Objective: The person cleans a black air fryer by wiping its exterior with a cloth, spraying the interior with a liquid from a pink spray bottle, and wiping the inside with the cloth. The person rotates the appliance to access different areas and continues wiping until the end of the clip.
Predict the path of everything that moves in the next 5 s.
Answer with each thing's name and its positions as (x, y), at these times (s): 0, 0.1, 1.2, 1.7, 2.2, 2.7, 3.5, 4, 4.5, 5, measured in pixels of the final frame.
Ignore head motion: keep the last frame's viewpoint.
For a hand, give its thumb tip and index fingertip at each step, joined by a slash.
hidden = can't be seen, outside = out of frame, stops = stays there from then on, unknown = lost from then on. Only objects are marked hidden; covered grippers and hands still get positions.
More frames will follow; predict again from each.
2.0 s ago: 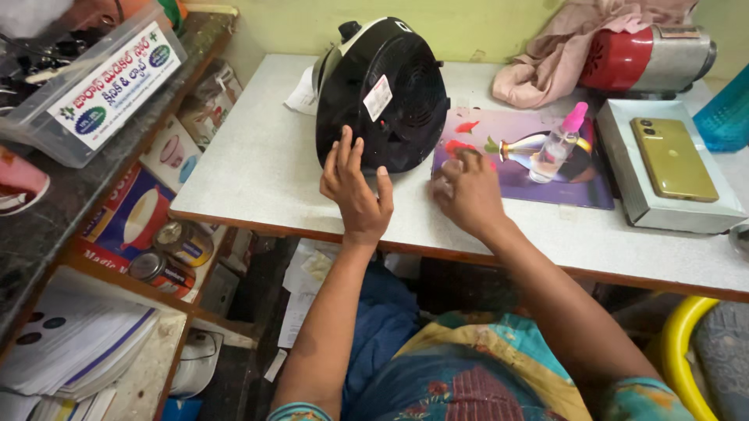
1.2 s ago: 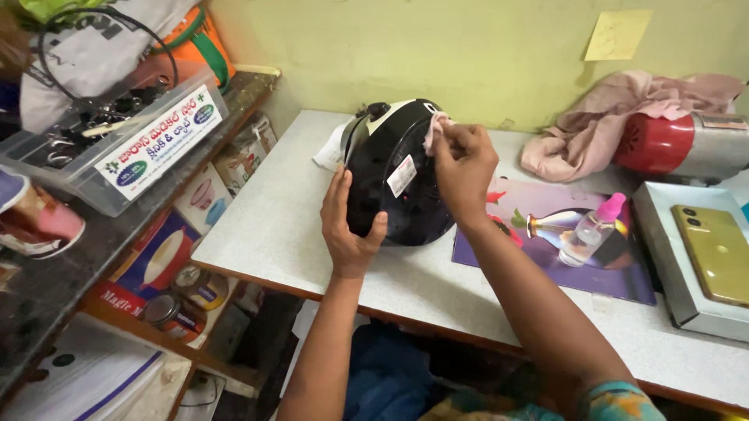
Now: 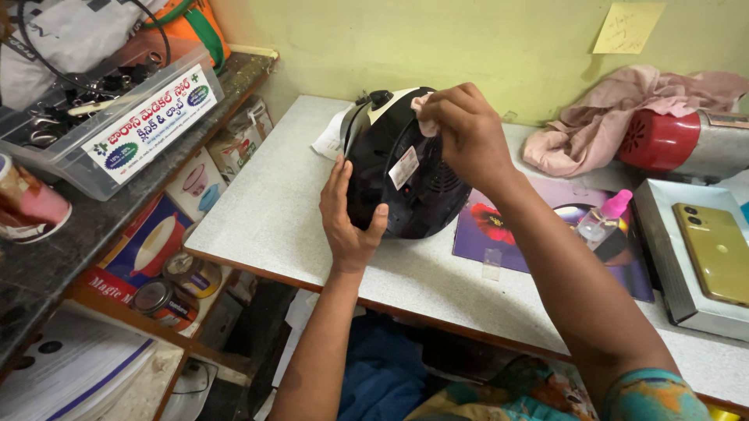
small pink wiping cloth: (424, 113) (420, 116) (450, 108) (394, 192) (421, 119) (411, 135) (397, 139) (390, 199) (417, 147) (426, 127)
left hand: (385, 205)/(348, 164) (386, 205)/(348, 163) (386, 203)/(348, 163) (363, 200)/(352, 160) (361, 195)/(347, 160) (389, 205)/(351, 162) (369, 208)/(351, 160) (364, 207)/(351, 160) (400, 202)/(347, 163) (398, 201)/(348, 163)
right hand: (440, 118)/(423, 112) (434, 120)/(419, 109) (463, 100)/(455, 88) (404, 199)/(397, 196) (430, 126)/(422, 114) (434, 129)/(417, 130) (413, 156)/(395, 140) (406, 205)/(393, 202) (426, 151)/(421, 146) (426, 142)/(423, 138)

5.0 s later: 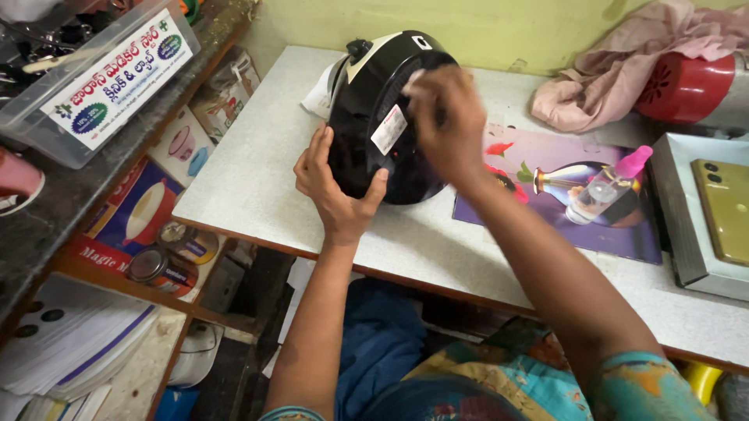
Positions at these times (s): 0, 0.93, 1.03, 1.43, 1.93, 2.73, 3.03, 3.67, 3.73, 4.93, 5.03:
black air fryer: (396, 118) (395, 114) (395, 113) (394, 112) (401, 109) (401, 115) (400, 114) (405, 112) stops
small pink wiping cloth: (414, 84) (457, 78) (453, 67) (453, 81) (465, 83) (475, 131) (472, 124) (466, 105) (461, 115) (379, 150) (385, 160)
right hand: (414, 102)/(411, 97) (460, 60)/(463, 59) (455, 58)/(458, 58) (461, 87)/(453, 81) (472, 82)/(467, 78) (485, 135)/(476, 128) (494, 147)/(479, 132) (477, 110)/(467, 104) (476, 116)/(461, 112) (397, 151)/(387, 150) (396, 173)/(388, 164)

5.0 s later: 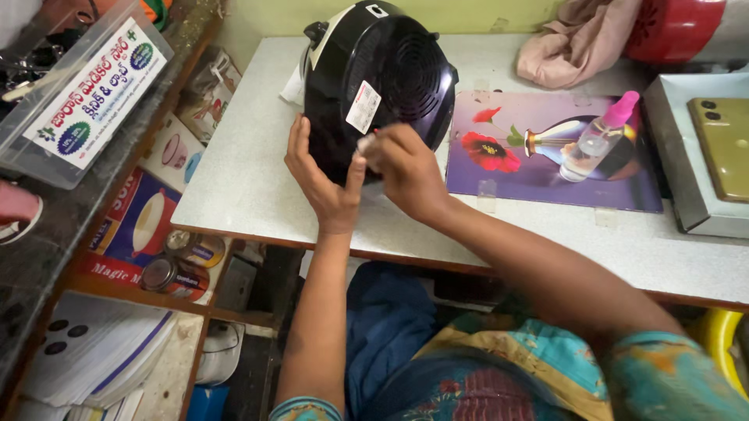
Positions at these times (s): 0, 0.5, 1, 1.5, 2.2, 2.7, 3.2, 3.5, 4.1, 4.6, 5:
small pink wiping cloth: (366, 146) (417, 155) (440, 152) (452, 85) (409, 162) (400, 121) (404, 78) (387, 103) (372, 67) (395, 28) (398, 27)
right hand: (380, 158)/(370, 150) (432, 163)/(421, 155) (444, 159)/(440, 155) (466, 105)/(448, 106) (425, 174)/(411, 173) (416, 133)/(404, 129) (423, 84)/(412, 75) (407, 105)/(401, 99) (382, 96)/(372, 75) (405, 38)/(399, 21) (400, 39)/(389, 25)

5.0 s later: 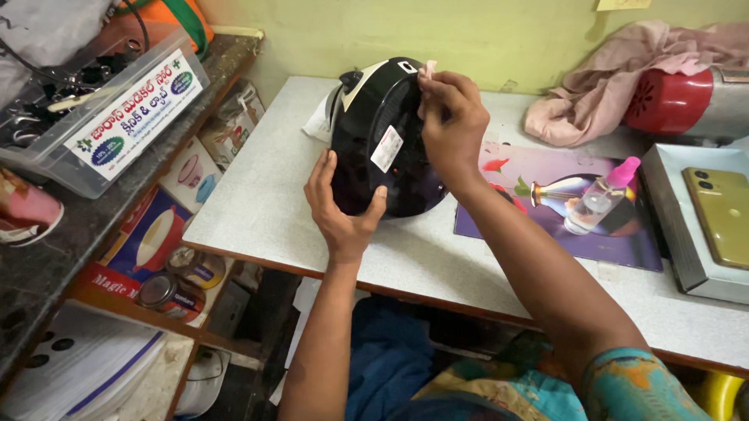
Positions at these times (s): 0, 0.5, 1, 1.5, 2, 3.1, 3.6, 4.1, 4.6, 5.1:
small pink wiping cloth: (427, 80) (442, 87) (398, 79) (387, 147) (378, 206) (418, 79) (374, 144) (385, 144) (410, 181) (412, 165)
left hand: (382, 190)/(332, 152) (380, 190)/(331, 154) (383, 186)/(331, 153) (381, 187)/(331, 154) (362, 192)/(335, 150) (369, 190)/(325, 151) stops
right hand: (427, 90)/(420, 78) (439, 92)/(436, 84) (407, 100)/(396, 87) (387, 125)/(380, 122) (390, 208)/(378, 203) (420, 83)/(414, 75) (373, 150)/(373, 131) (394, 148)/(383, 145) (416, 190)/(406, 180) (429, 194)/(410, 180)

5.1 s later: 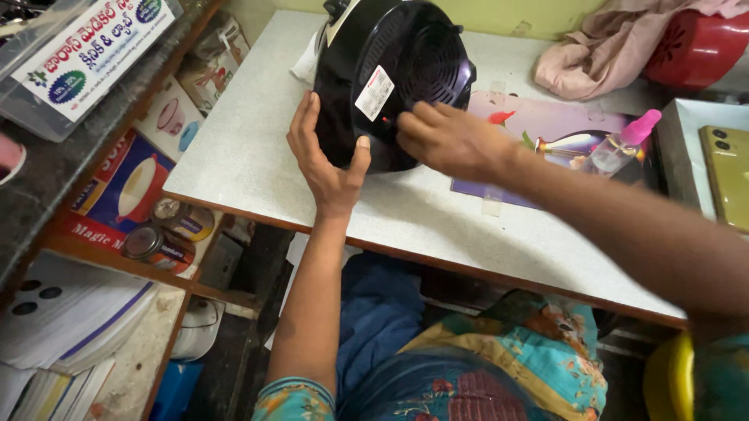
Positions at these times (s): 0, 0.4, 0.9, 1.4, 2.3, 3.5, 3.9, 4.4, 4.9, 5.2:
small pink wiping cloth: (408, 118) (411, 101) (404, 143) (409, 135) (415, 43) (446, 94) (406, 77) (444, 90) (444, 36) (435, 88)
right hand: (425, 151)/(405, 134) (419, 119)/(411, 111) (403, 158)/(403, 136) (406, 125)/(411, 126) (417, 45)/(420, 43) (446, 91)/(449, 93) (407, 74)/(408, 72) (455, 96)/(443, 91) (449, 33)/(445, 26) (444, 87)/(436, 85)

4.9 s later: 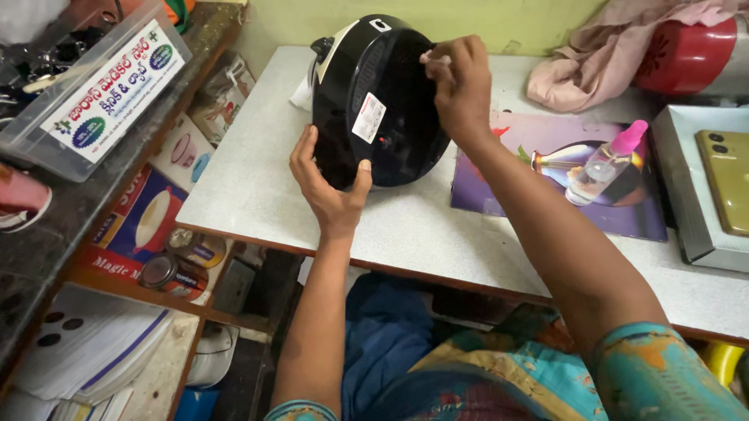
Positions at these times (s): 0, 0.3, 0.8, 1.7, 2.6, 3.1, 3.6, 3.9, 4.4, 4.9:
small pink wiping cloth: (434, 63) (429, 111) (388, 190) (453, 127) (465, 75) (459, 111) (448, 139) (438, 133) (457, 81) (467, 129)
right hand: (439, 60)/(435, 54) (438, 110)/(429, 108) (396, 191)/(388, 188) (452, 124)/(455, 120) (474, 77)/(463, 76) (476, 127)/(457, 118) (461, 138)/(448, 137) (446, 128)/(440, 128) (472, 58)/(457, 51) (466, 125)/(470, 114)

